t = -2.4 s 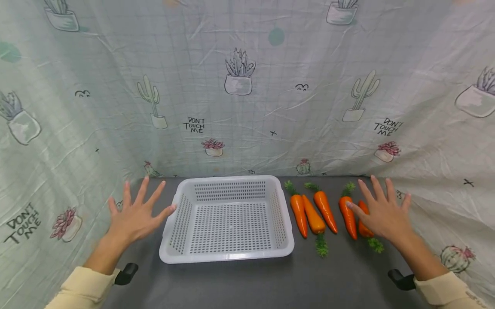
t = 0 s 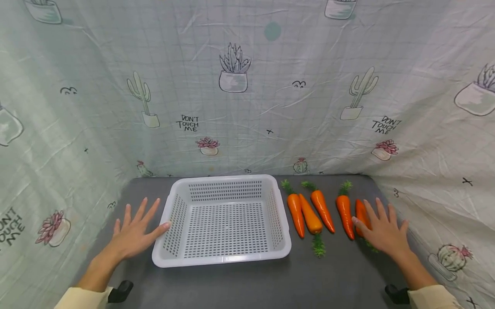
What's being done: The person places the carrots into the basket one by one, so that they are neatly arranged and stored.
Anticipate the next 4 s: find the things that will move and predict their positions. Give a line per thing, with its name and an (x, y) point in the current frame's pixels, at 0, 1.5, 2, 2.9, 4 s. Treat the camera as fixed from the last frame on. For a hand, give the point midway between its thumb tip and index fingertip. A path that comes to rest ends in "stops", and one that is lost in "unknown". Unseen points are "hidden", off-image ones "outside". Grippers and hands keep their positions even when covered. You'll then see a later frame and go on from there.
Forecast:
orange toy carrot: (362, 219) (362, 219) (362, 218) (363, 218) (359, 205)
right hand: (359, 209) (361, 215) (362, 216) (364, 222) (361, 211)

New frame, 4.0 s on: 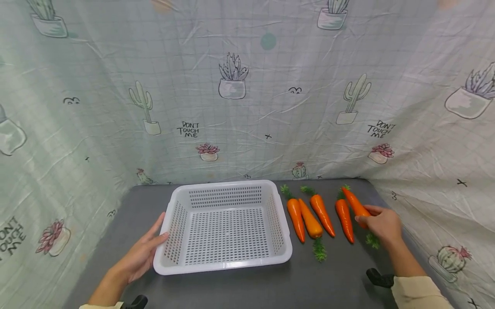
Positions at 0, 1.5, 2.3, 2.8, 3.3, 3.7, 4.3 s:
orange toy carrot: (357, 207) (330, 196) (312, 192) (303, 193) (293, 194) (287, 194) (276, 196)
right hand: (360, 214) (332, 203) (316, 198) (307, 198) (298, 198) (291, 198) (280, 200)

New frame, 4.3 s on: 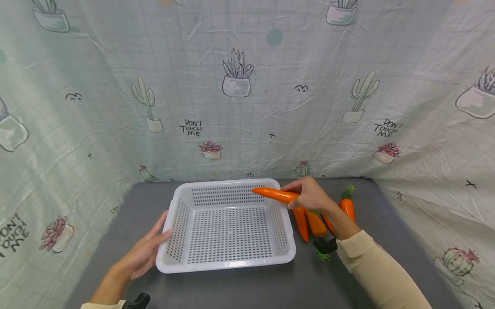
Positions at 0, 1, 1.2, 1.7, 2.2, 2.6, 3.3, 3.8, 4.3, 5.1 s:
orange toy carrot: (279, 196) (265, 195) (260, 195) (251, 197) (241, 198) (235, 199) (231, 204) (230, 204) (231, 205) (228, 210)
right hand: (284, 200) (269, 198) (265, 199) (256, 199) (246, 200) (240, 202) (235, 206) (236, 206) (235, 207) (232, 212)

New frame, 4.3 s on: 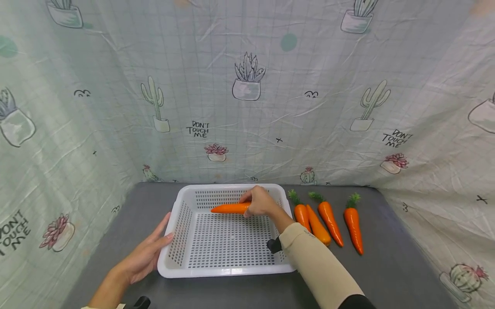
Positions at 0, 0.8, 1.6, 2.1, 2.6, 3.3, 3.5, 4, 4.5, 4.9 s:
right hand: (239, 211) (236, 216) (237, 215) (241, 205) (259, 199) (289, 194) (300, 194) (321, 197) (333, 201) (341, 203)

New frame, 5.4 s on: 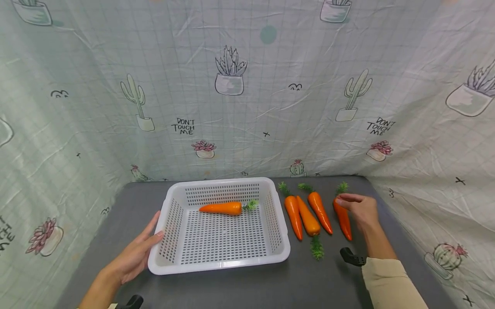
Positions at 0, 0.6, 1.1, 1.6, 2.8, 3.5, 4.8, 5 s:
orange toy carrot: (343, 216) (343, 216) (343, 216) (342, 213) (343, 215) (342, 211) (334, 207) (332, 206)
right hand: (336, 198) (345, 204) (345, 208) (342, 209) (341, 211) (337, 207) (329, 202) (328, 201)

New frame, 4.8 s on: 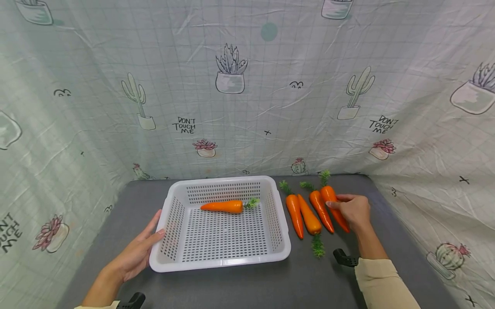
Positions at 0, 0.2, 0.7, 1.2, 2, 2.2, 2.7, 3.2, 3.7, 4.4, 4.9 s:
orange toy carrot: (334, 207) (332, 206) (329, 204) (324, 202) (317, 199) (315, 198) (309, 197) (300, 197) (292, 196) (281, 198) (272, 199)
right hand: (330, 201) (329, 200) (325, 198) (320, 196) (313, 193) (311, 193) (305, 192) (296, 193) (287, 194) (277, 196) (268, 198)

